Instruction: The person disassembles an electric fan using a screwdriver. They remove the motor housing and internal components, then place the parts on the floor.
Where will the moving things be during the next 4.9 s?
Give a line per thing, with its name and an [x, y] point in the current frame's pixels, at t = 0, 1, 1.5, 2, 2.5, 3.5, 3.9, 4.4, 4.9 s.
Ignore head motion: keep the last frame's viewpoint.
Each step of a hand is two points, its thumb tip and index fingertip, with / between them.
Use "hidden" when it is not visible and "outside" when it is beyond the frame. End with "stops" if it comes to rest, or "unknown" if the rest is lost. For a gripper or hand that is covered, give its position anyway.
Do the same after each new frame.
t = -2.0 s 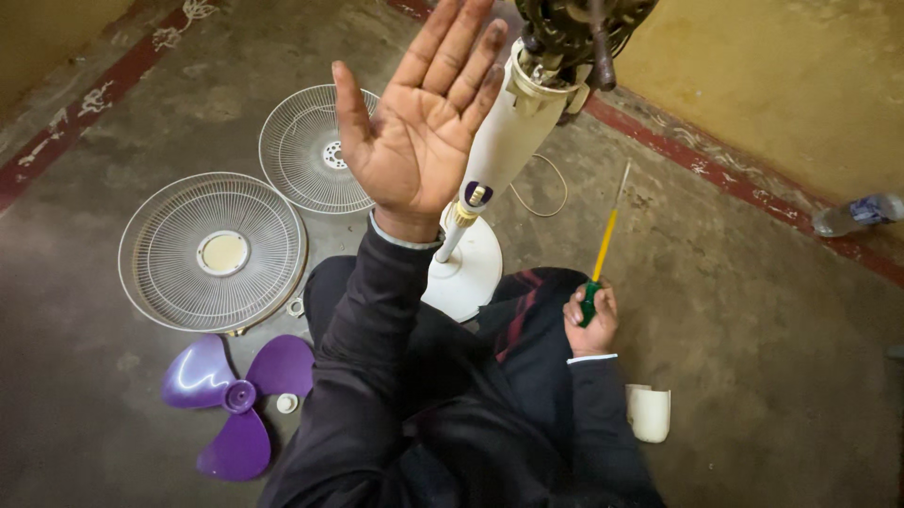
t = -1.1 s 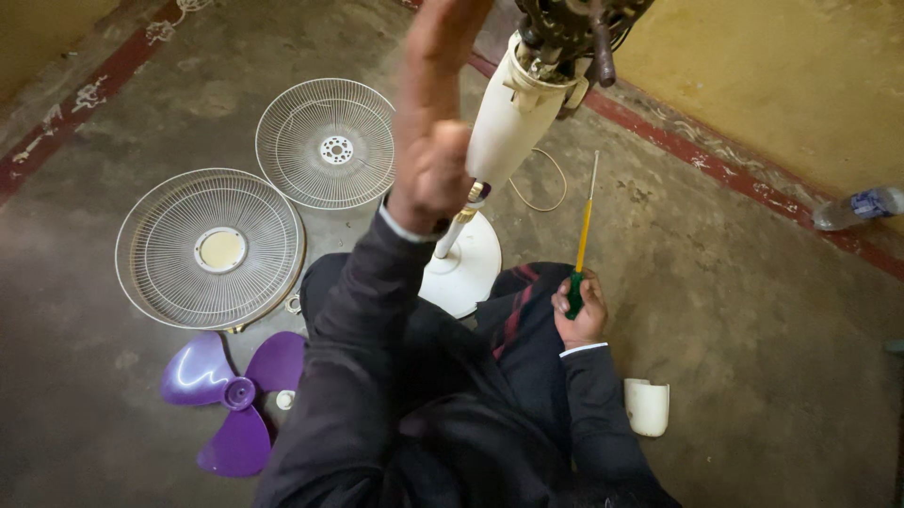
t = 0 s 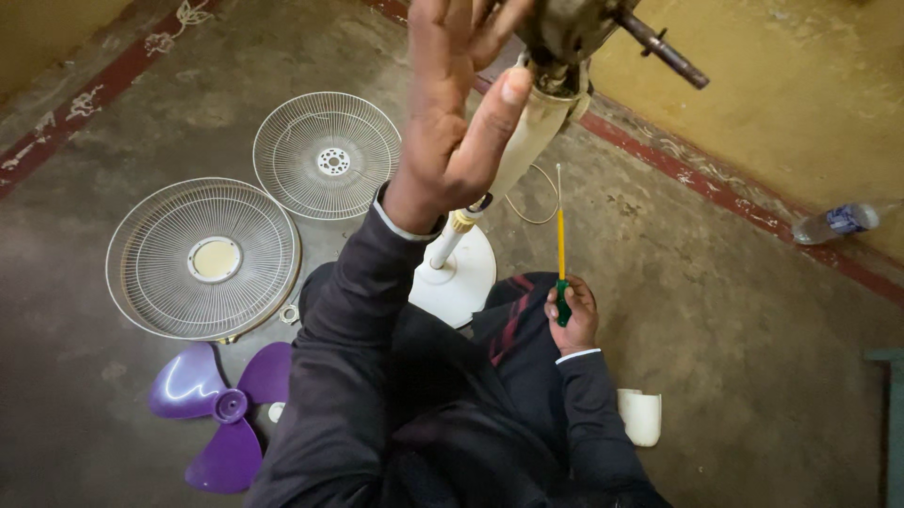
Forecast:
yellow screwdriver with green handle: [561, 246] [552, 248] [554, 248] [554, 248] [553, 249] [565, 248] [633, 281] [581, 364] [579, 392]
white pedestal fan stand with motor: [523, 144] [540, 132] [516, 145] [497, 151] stops
left hand: [529, 77]/outside [564, 57]/[547, 12] [546, 57]/[528, 30] [523, 118]/[497, 69] [531, 125]/[487, 66] [504, 139]/[476, 95] [497, 186]/[490, 166] [612, 280]/[615, 261] [630, 300]/[642, 312]
right hand: [572, 291]/[568, 278] [563, 291]/[560, 280] [565, 294]/[561, 281] [564, 294]/[560, 282] [564, 297]/[560, 283] [575, 299]/[571, 284] [615, 320]/[619, 312] [567, 380]/[571, 377] [563, 402]/[567, 402]

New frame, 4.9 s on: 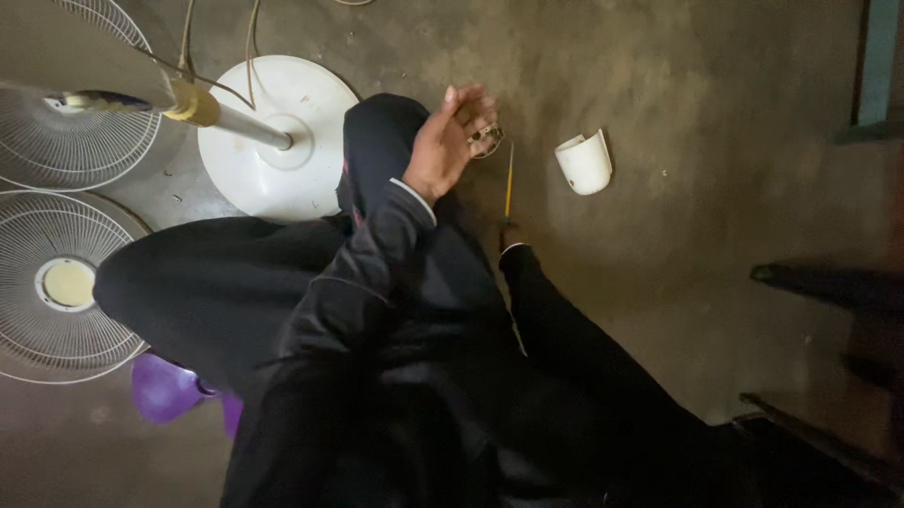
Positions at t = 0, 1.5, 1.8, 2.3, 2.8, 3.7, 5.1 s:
yellow screwdriver with green handle: [508, 192] [510, 110] [507, 108] [552, 62] outside outside hidden
round white slotted motor cover: [484, 140] hidden hidden [491, 71] [472, 29] [3, 219] hidden
left hand: [447, 91]/[481, 90] [446, 61]/[477, 67] [446, 64]/[478, 69] [440, 76]/[447, 69] [422, 82]/[417, 44] [231, 298]/outside unknown
right hand: [497, 212]/[502, 209] [476, 137]/[485, 141] [478, 134]/[488, 139] [515, 95]/[520, 103] [537, 57]/[533, 52] [264, 82]/[214, 25] outside

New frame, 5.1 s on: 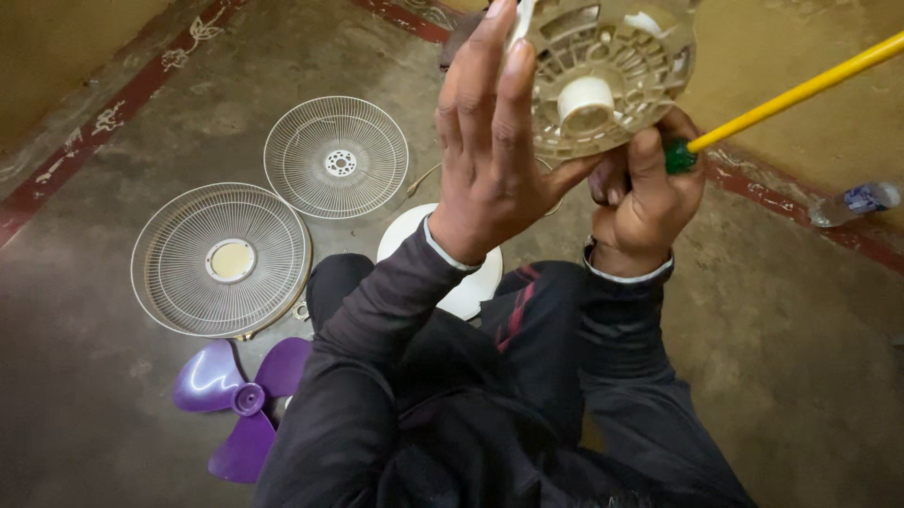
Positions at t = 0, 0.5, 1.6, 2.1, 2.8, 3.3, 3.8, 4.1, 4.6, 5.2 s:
yellow screwdriver with green handle: [798, 93] [770, 55] [709, 32] [712, 33] [712, 25] [715, 24] [730, 28] [731, 31] [794, 47] [849, 198]
round white slotted motor cover: [605, 68] [596, 41] [576, 21] [573, 24] [557, 32] [552, 30] [559, 29] [560, 30] [576, 41] [651, 132]
left hand: [603, 141]/[519, 53] [597, 104]/[508, 21] [584, 80]/outside [572, 97]/outside [509, 70]/[478, 25] [503, 63]/[475, 19] [501, 62]/[474, 16] [499, 65]/[471, 19] [504, 80]/[471, 21] [593, 223]/[637, 208]
right hand: [655, 138]/[637, 117] [642, 95]/[629, 72] [626, 52]/[614, 32] [635, 50]/[622, 31] [651, 24]/[637, 22] [651, 27]/[636, 23] [646, 35]/[641, 17] [641, 37]/[636, 13] [664, 60]/[660, 16] [737, 214]/[723, 130]

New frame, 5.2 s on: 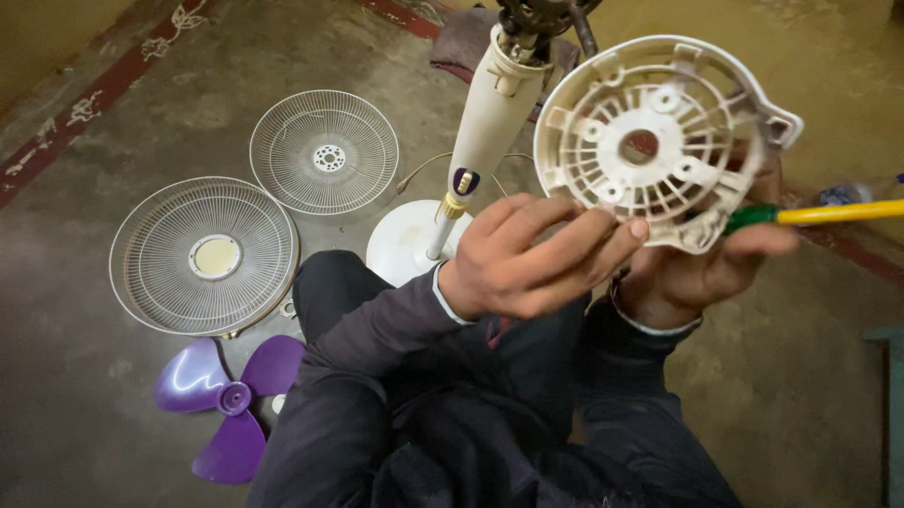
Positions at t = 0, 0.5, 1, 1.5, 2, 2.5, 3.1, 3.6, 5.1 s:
yellow screwdriver with green handle: [842, 213] [860, 193] [842, 86] [851, 133] [846, 92] [802, 29] [814, 31] [814, 34] [822, 70]
round white slotted motor cover: [653, 144] [627, 158] [600, 78] [627, 92] [616, 69] [584, 35] [587, 36] [585, 35] [607, 48]
left hand: [594, 233]/[641, 220] [601, 253]/[573, 213] [576, 177]/[492, 48] [578, 199]/[522, 53] [580, 176]/[519, 27] [567, 115]/outside [564, 130]/outside [564, 123]/outside [581, 144]/[515, 15]
right hand: [735, 226]/[720, 143] [737, 182]/[730, 132] [711, 82]/[714, 30] [743, 111]/[750, 55] [733, 79]/[731, 24] [690, 27]/outside [682, 32]/[679, 7] [685, 33]/[679, 8] [695, 68]/[702, 30]

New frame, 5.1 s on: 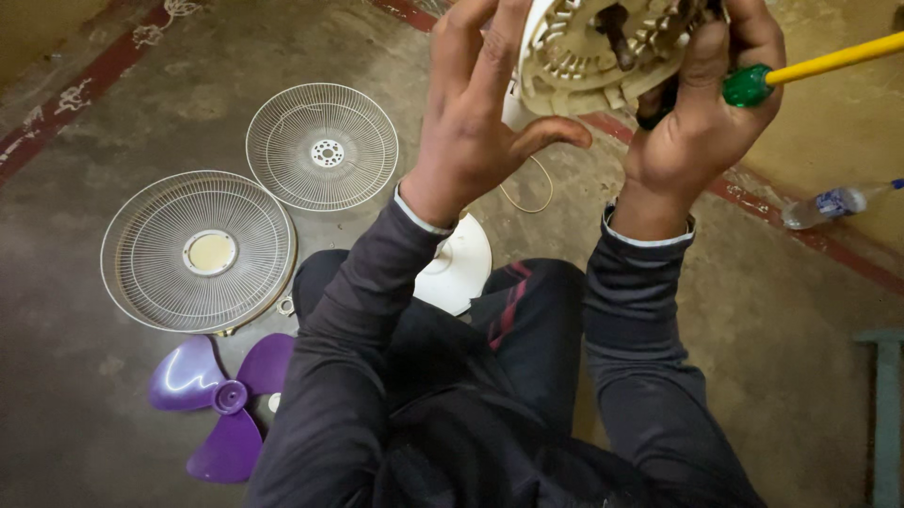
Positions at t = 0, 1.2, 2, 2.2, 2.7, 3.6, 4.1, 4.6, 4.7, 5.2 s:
yellow screwdriver with green handle: [836, 59] [837, 69] [844, 61] [848, 86] [862, 124] [812, 126] [743, 183] [606, 241] [612, 234] [703, 207]
round white slotted motor cover: [613, 35] [603, 33] [609, 31] [614, 40] [676, 83] [700, 161] [633, 164] [610, 196] [610, 192] [638, 189]
white pedestal fan stand with motor: [511, 113] [511, 113] [511, 113] [511, 113] [511, 113] [511, 113] [511, 113] [511, 113] [511, 113] [534, 111]
left hand: [584, 136]/outside [578, 136]/outside [584, 135]/outside [583, 151]/[510, 8] [626, 209]/[619, 122] [642, 233]/[711, 210] [630, 221]/[610, 130] [624, 214]/[605, 142] [624, 218]/[604, 144] [554, 116]/[472, 56]
right hand: [705, 57]/[711, 18] [698, 46]/[702, 12] [711, 55]/[720, 4] [723, 64]/[742, 7] [750, 137]/[739, 46] [737, 257]/[666, 133] [657, 230]/[650, 162] [581, 274]/[660, 160] [575, 263]/[649, 163] [624, 244]/[630, 197]

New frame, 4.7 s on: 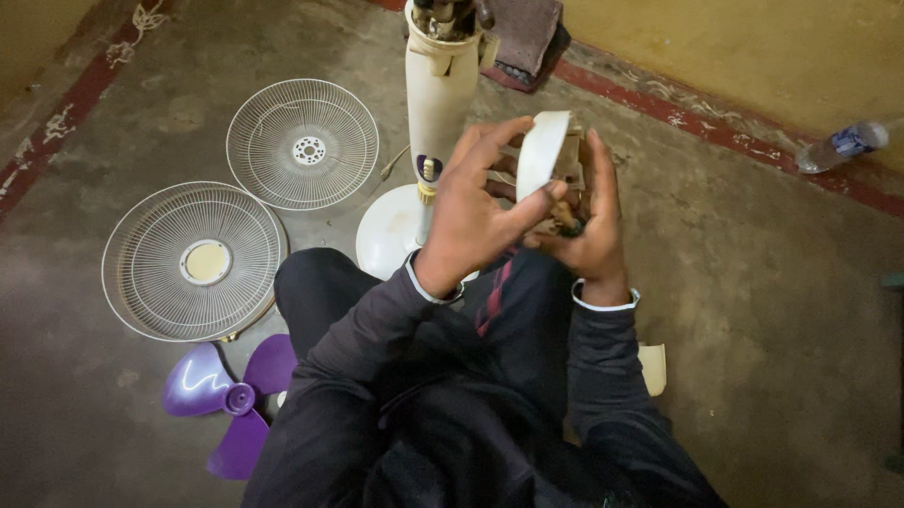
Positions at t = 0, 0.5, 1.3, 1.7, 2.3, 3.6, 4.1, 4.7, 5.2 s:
yellow screwdriver with green handle: [562, 212] [662, 173] [707, 180] [840, 108] [840, 114] [811, 125] [806, 128] [803, 161] [717, 174]
round white slotted motor cover: [549, 169] [594, 161] [629, 167] [705, 94] [686, 106] [657, 140] [652, 141] [644, 141] [629, 134]
white pedestal fan stand with motor: [438, 102] [444, 95] [456, 118] [469, 140] [474, 128] stops
left hand: [559, 196]/[530, 121] [494, 96]/[394, 44] [498, 131]/[453, 57] [491, 160]/[479, 80] [466, 127]/[421, 56] [587, 212]/[610, 180] [584, 215]/[606, 178] [592, 222]/[594, 163] [596, 243]/[566, 131]
right hand: [526, 245]/[595, 134] [583, 220]/[590, 170] [621, 229]/[609, 175] [697, 177]/[656, 112] [706, 193]/[637, 113] [715, 220]/[634, 103] [712, 222]/[630, 105] [670, 240]/[636, 109] [609, 236]/[614, 124]

